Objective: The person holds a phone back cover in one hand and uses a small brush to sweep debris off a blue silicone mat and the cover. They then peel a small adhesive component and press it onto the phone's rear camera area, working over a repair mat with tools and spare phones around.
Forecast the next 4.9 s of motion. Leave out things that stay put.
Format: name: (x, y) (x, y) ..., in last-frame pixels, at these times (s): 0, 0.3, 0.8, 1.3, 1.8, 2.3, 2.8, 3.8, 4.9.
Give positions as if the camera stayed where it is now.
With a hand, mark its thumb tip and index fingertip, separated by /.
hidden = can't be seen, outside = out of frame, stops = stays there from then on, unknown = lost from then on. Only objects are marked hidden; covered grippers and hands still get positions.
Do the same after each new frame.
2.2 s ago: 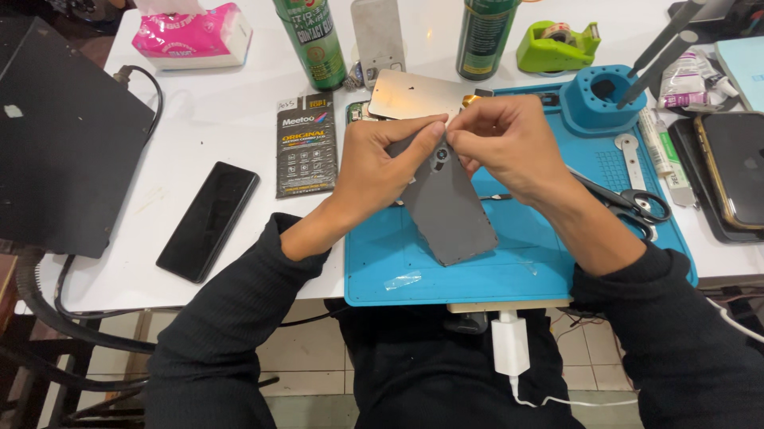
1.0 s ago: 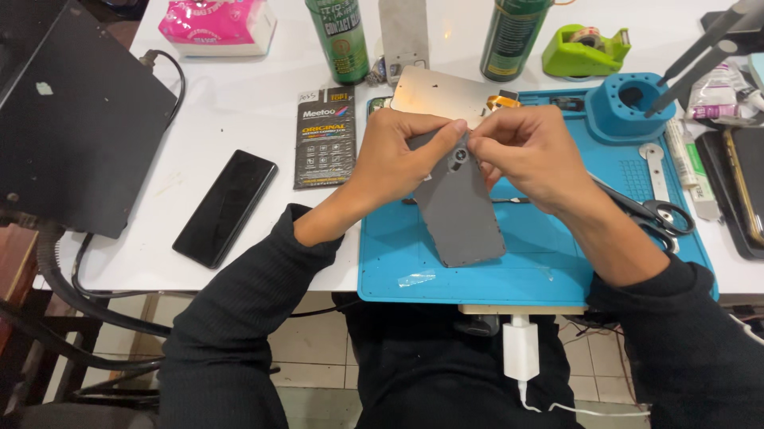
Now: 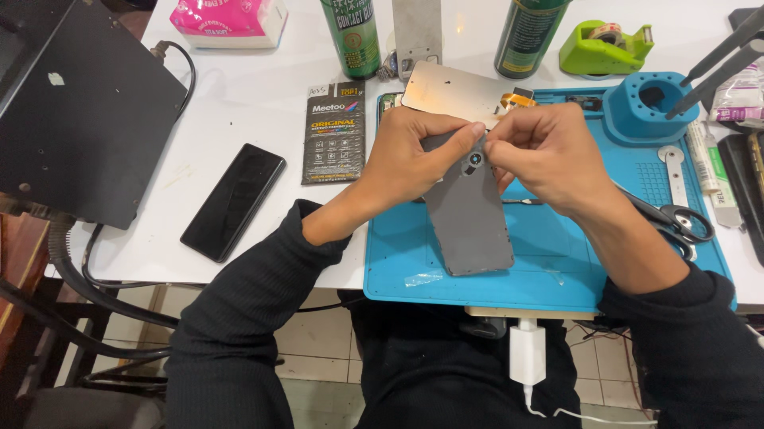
gray phone back cover: (466, 200) (465, 205) (462, 195) (464, 196) (462, 195) (462, 192) (460, 195) (430, 136) (430, 111)
left hand: (475, 132)/(483, 128) (477, 132)/(485, 129) (468, 123)/(476, 120) (470, 125)/(479, 117) (469, 124)/(478, 118) (471, 122)/(479, 119) (470, 125)/(476, 122) (415, 62)/(423, 62) (474, 127)/(479, 121)
right hand: (491, 146)/(487, 155) (492, 148)/(490, 158) (488, 135)/(474, 145) (488, 141)/(468, 141) (493, 139)/(472, 146) (489, 137)/(470, 147) (485, 138)/(474, 150) (482, 142)/(468, 161) (491, 133)/(476, 139)

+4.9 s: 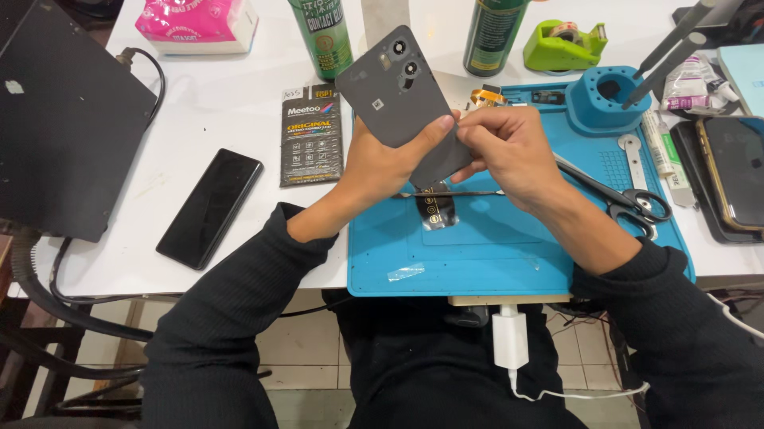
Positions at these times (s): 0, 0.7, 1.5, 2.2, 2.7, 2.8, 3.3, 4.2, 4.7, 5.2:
gray phone back cover: (403, 108) (404, 118) (398, 112) (394, 109) (395, 109) (393, 108) (394, 110) (389, 106) (380, 96) (384, 99)
left hand: (446, 121)/(450, 116) (448, 128)/(448, 119) (442, 123)/(442, 115) (438, 119)/(439, 114) (438, 121)/(441, 114) (438, 118)/(440, 112) (438, 122)/(443, 114) (435, 118)/(440, 110) (423, 109)/(426, 103) (427, 112)/(428, 107)
right hand: (463, 128)/(449, 135) (464, 130)/(452, 142) (464, 138)/(446, 138) (459, 137)/(439, 134) (459, 139)/(439, 133) (461, 140)/(439, 131) (464, 141)/(440, 133) (460, 140)/(438, 132) (470, 138)/(451, 140) (455, 144)/(452, 150)

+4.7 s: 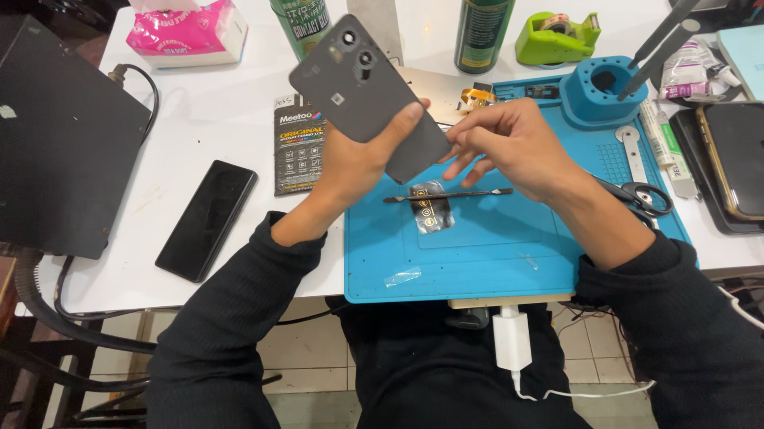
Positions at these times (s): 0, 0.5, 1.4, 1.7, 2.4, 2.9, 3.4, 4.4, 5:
gray phone back cover: (370, 100) (375, 102) (369, 101) (368, 101) (374, 102) (388, 110) (429, 138) (432, 148) (382, 91)
left hand: (414, 111)/(417, 104) (418, 113)/(419, 108) (415, 106)/(418, 100) (414, 105)/(418, 102) (420, 110)/(423, 106) (423, 111)/(428, 113) (446, 142)/(460, 132) (447, 141)/(456, 130) (402, 96)/(413, 122)
right hand: (465, 136)/(445, 140) (450, 144)/(447, 150) (460, 138)/(454, 139) (458, 136)/(455, 139) (461, 130)/(454, 134) (449, 136)/(452, 140) (458, 113)/(456, 118) (453, 93)/(446, 115) (434, 134)/(436, 144)

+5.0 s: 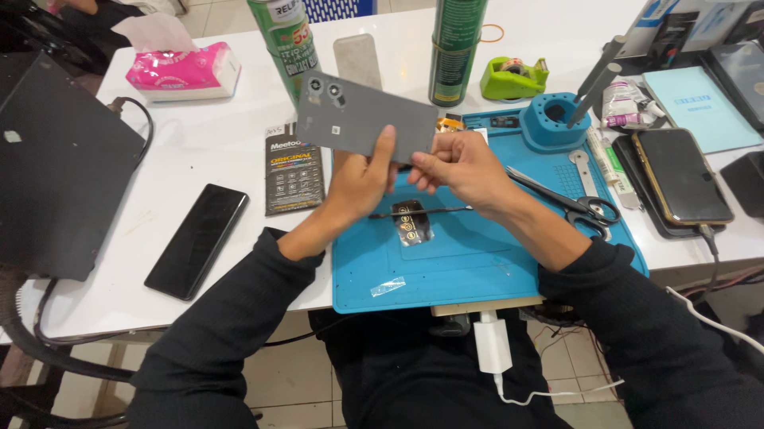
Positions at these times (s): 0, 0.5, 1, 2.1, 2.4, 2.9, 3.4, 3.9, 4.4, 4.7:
left hand: (384, 125)/(394, 149) (394, 135)/(398, 161) (393, 137)/(395, 160) (397, 143)/(397, 167) stops
right hand: (414, 158)/(416, 168) (420, 167)/(427, 170) (426, 175)/(414, 174) (428, 185)/(415, 188) (435, 182)/(416, 184) (425, 184)/(419, 186) stops

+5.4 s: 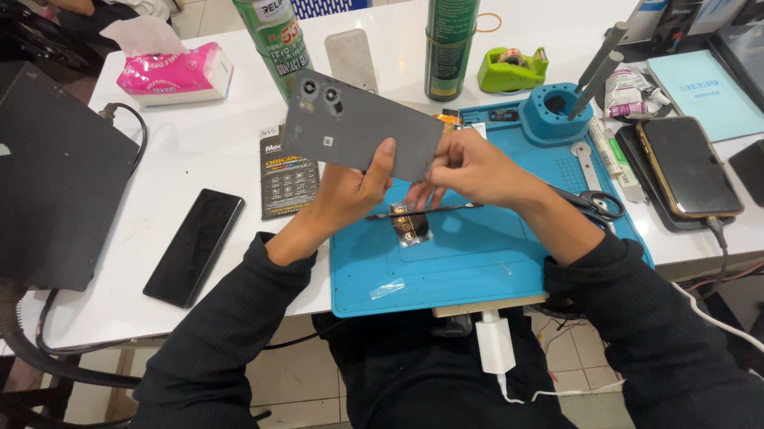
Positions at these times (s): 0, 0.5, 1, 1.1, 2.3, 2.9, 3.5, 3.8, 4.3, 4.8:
gray phone back cover: (362, 126) (352, 140) (353, 146) (353, 146) (344, 144) (349, 144) (352, 141) (357, 142) (352, 139) (350, 142)
left hand: (391, 143)/(391, 169) (405, 159)/(408, 175) (406, 160)/(411, 179) (406, 160)/(411, 178) (402, 152)/(412, 167) (405, 156)/(411, 172) (408, 155)/(414, 170) (408, 154)/(410, 174) (403, 154)/(401, 181) (403, 156)/(401, 177)
right hand: (432, 175)/(414, 175) (428, 163)/(428, 170) (435, 164)/(427, 169) (437, 162)/(429, 168) (426, 158)/(424, 164) (424, 180)/(425, 182) (422, 181)/(425, 184) (414, 182)/(415, 179) (414, 179)/(408, 185) (406, 184)/(408, 187)

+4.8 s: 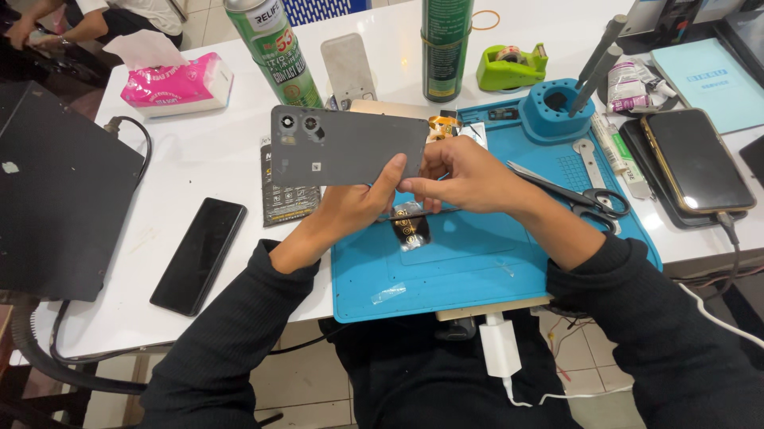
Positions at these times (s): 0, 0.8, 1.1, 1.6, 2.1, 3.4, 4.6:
left hand: (401, 160)/(401, 181) (398, 154)/(401, 171) (394, 150)/(401, 169) (400, 154)/(404, 172) (399, 151)/(408, 163) (409, 160)/(416, 175) (409, 161)/(416, 179)
right hand: (405, 188)/(408, 190) (429, 173)/(418, 177) (420, 176)/(420, 177) (421, 174)/(422, 177) (425, 160)/(427, 168) stops

